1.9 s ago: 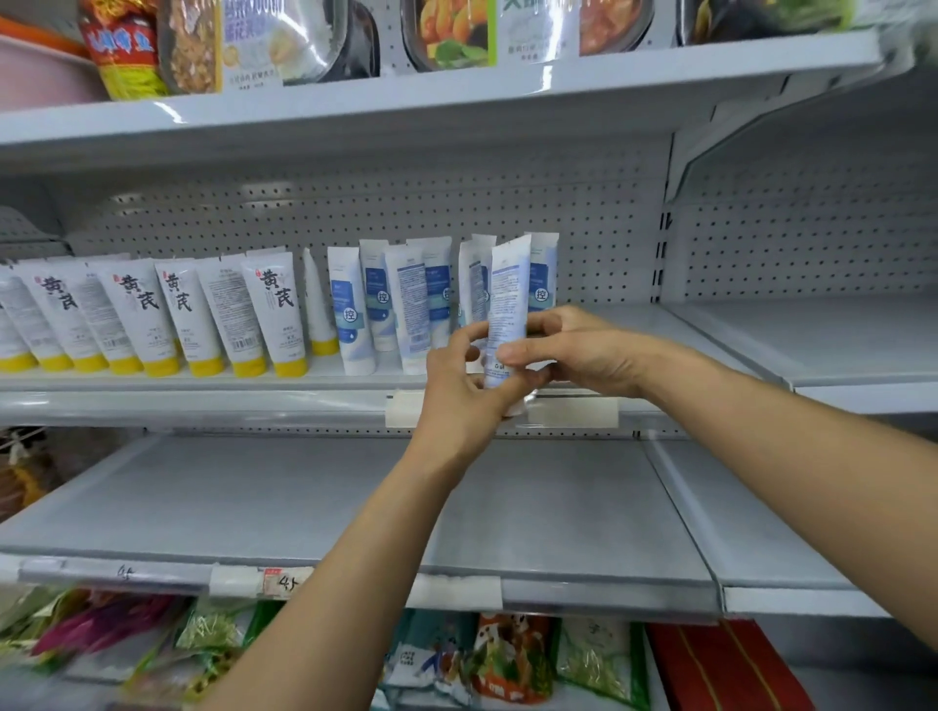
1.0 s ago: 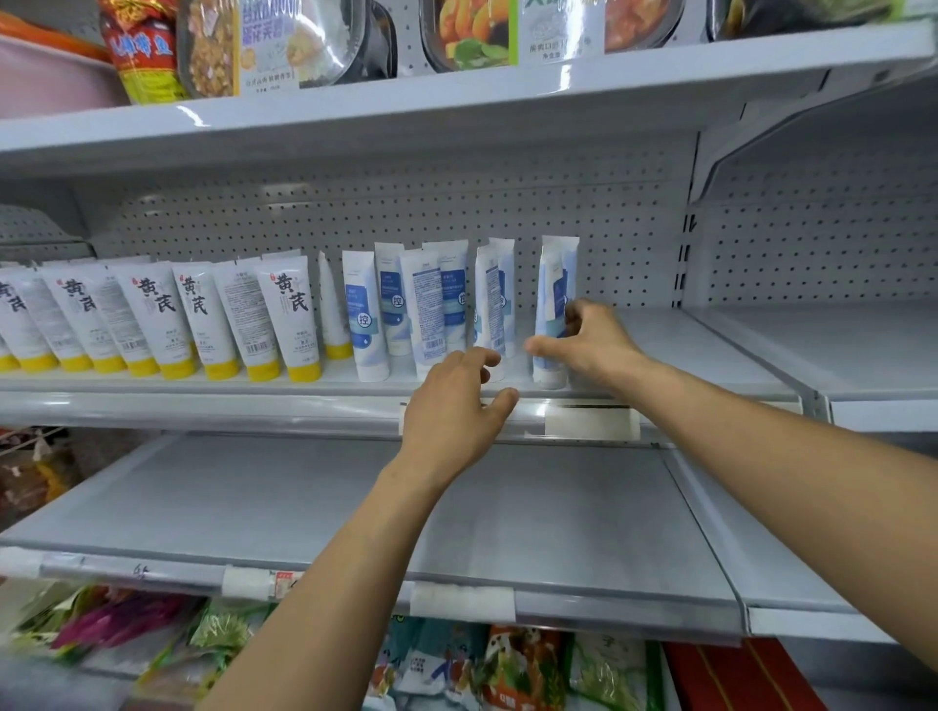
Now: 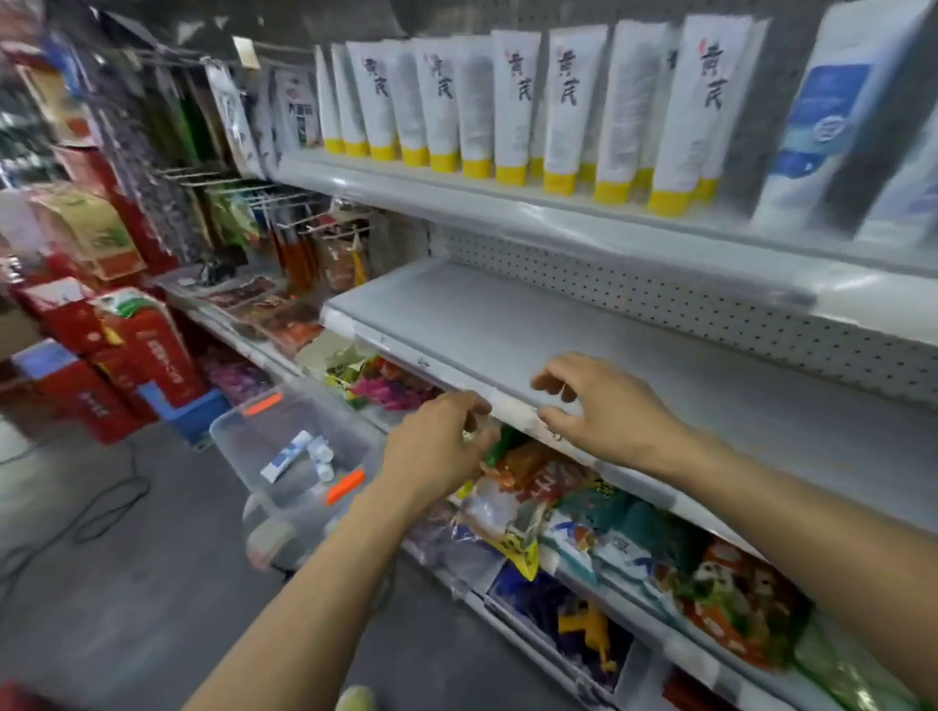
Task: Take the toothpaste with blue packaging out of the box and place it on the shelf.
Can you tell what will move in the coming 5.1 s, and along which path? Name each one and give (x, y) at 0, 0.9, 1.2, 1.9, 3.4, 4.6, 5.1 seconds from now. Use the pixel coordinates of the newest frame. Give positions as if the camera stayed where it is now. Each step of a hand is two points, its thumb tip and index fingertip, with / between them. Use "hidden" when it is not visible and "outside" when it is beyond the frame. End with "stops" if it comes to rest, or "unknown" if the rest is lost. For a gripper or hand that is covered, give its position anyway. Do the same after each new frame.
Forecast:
blue and white toothpaste tube: (319, 450) (312, 440) (320, 449) (323, 421) outside outside outside
blue and white toothpaste tube: (324, 469) (321, 469) (328, 481) (315, 444) outside outside outside
left hand: (499, 429)/(492, 406) (301, 442)/(309, 452) (304, 448)/(324, 459) (322, 419)/(335, 434) outside outside outside
right hand: (534, 403)/(529, 382) (312, 443)/(327, 447) (314, 460)/(325, 460) (321, 435)/(334, 438) outside outside outside

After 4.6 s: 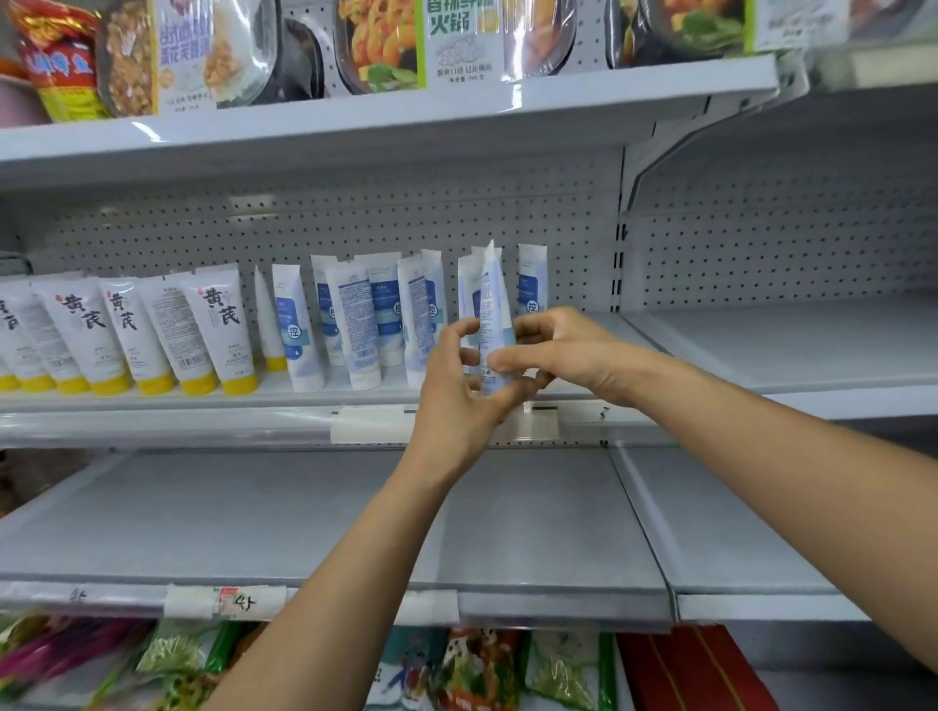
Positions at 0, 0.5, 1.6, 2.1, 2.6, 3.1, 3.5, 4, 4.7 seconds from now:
blue and white toothpaste tube: (495, 323) (529, 322) stops
left hand: (536, 374)/(484, 320) (486, 388)/(471, 366) (300, 571)/(293, 554) outside outside outside outside outside outside
right hand: (486, 362)/(485, 350) (509, 344)/(527, 315) (346, 547)/(341, 520) outside outside outside outside outside outside

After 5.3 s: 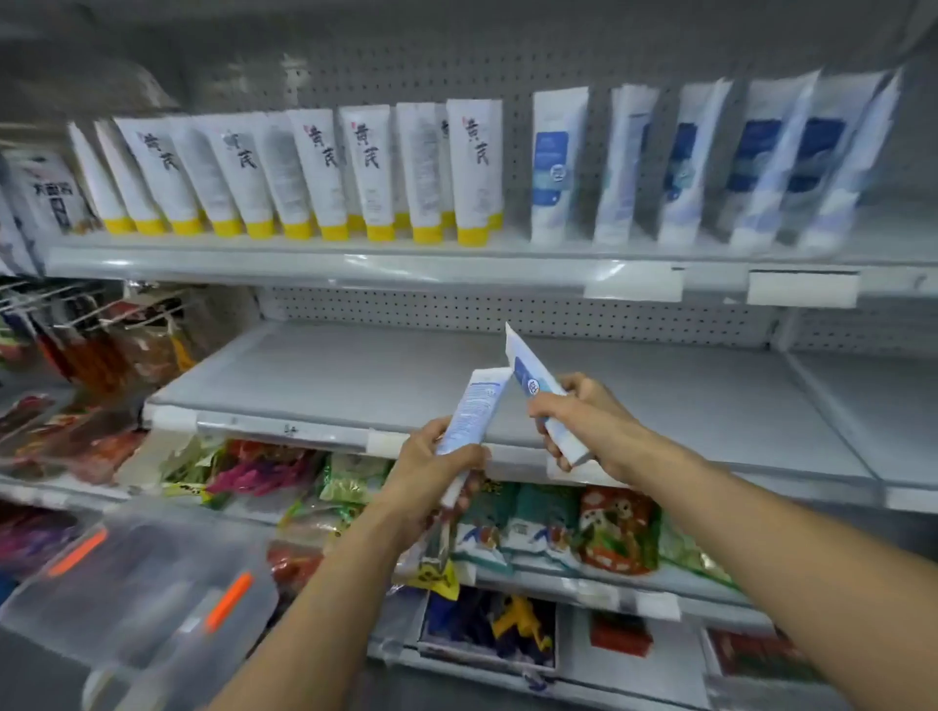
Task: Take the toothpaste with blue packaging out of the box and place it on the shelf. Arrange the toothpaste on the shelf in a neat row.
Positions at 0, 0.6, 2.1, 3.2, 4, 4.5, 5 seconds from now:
blue and white toothpaste tube: (824, 147) (824, 147) (824, 147) (824, 147) (829, 122) (821, 146) (816, 150)
blue and white toothpaste tube: (544, 393) outside outside outside outside (935, 109) (925, 111)
blue and white toothpaste tube: (469, 427) (815, 243) (884, 154) (935, 164) (932, 177) stops
left hand: (490, 459)/(482, 433) (863, 298)/(815, 267) (918, 177)/(936, 152) outside (841, 93)/(865, 76) (839, 111)/(829, 111) (836, 113)/(822, 113)
right hand: (530, 409)/(542, 396) outside (913, 214)/(900, 187) (912, 234)/(899, 204) (895, 86)/(900, 100) (895, 114)/(890, 111) (883, 116)/(879, 110)

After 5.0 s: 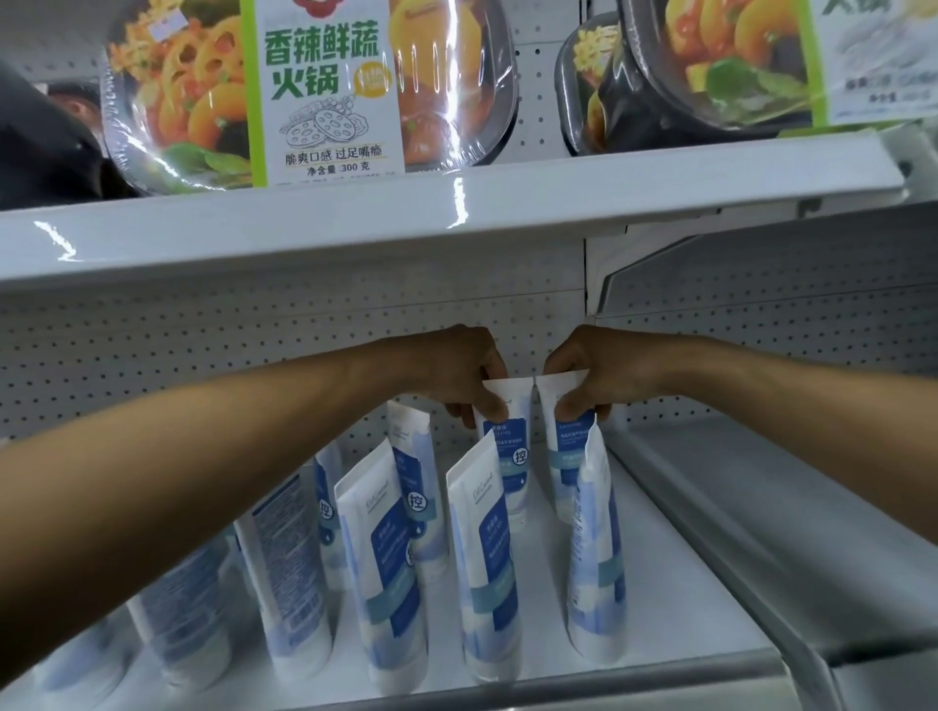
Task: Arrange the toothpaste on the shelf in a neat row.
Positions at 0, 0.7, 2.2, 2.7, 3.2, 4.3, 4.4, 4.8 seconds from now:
blue and white toothpaste tube: (418, 488) (418, 488) (436, 458) (434, 461) (437, 462) (443, 458) stops
blue and white toothpaste tube: (328, 510) (328, 510) (328, 510) (328, 510) (349, 490) (368, 467) stops
left hand: (508, 413)/(504, 402) (508, 416)/(504, 405) (444, 423)/(443, 407) (377, 388)/(399, 370) (348, 447)/(361, 430) (365, 416)/(376, 393) (342, 402)/(359, 378) (182, 403)/(216, 391)
right hand: (552, 420)/(549, 410) (550, 420)/(552, 409) (481, 429)/(485, 416) (451, 398)/(454, 385) (412, 437)/(420, 425) (407, 414)/(409, 403) (411, 403)/(407, 385) (345, 400)/(341, 374)

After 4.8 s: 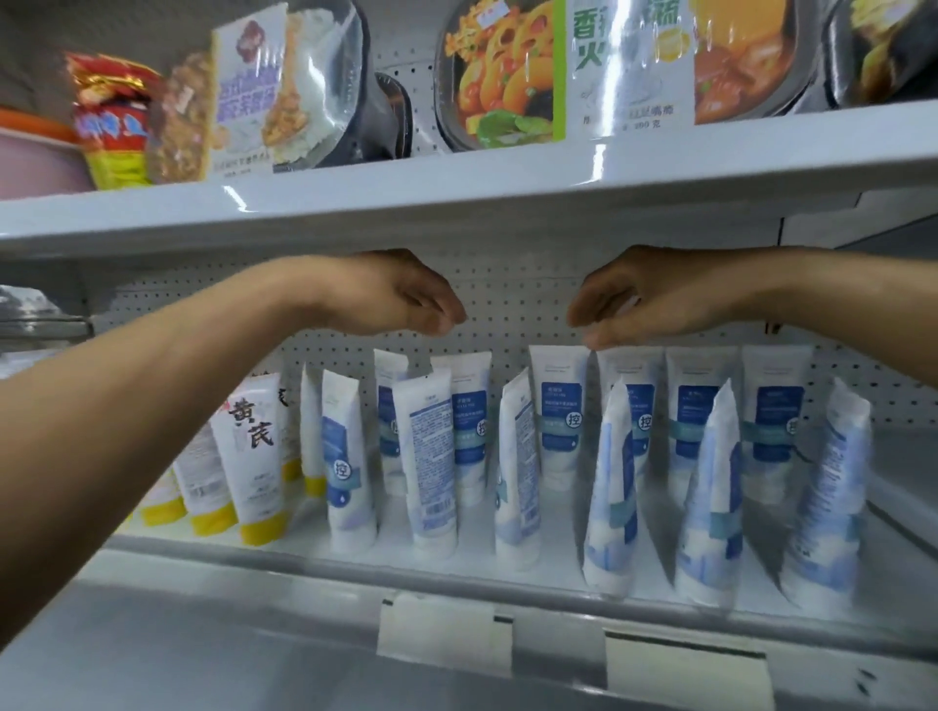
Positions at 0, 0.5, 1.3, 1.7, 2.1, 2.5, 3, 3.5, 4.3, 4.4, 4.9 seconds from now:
blue and white toothpaste tube: (466, 425) (466, 425) (483, 405) (483, 406) (484, 410) (481, 409) (481, 406) (481, 400) (481, 402) (480, 400) (426, 402)
blue and white toothpaste tube: (390, 418) (390, 418) (390, 418) (390, 418) (390, 418) (390, 418) (405, 413) (418, 406) (418, 406) (410, 405) (399, 413)
left hand: (448, 328)/(465, 324) (431, 336)/(444, 336) (499, 381)/(496, 372) (501, 382)/(502, 374) (502, 387)/(501, 378) (430, 350)/(456, 334) (414, 390)/(421, 387) (433, 385)/(441, 377) (435, 387)/(445, 373) (435, 367)/(447, 351) (284, 314)/(317, 248)
right hand: (580, 340)/(565, 322) (504, 348)/(492, 324) (546, 383)/(538, 375) (548, 384)/(537, 377) (546, 384)/(538, 377) (488, 358)/(487, 341) (472, 385)/(477, 378) (468, 381)/(472, 373) (464, 382)/(468, 369) (459, 363)/(458, 344) (406, 314)/(406, 288)

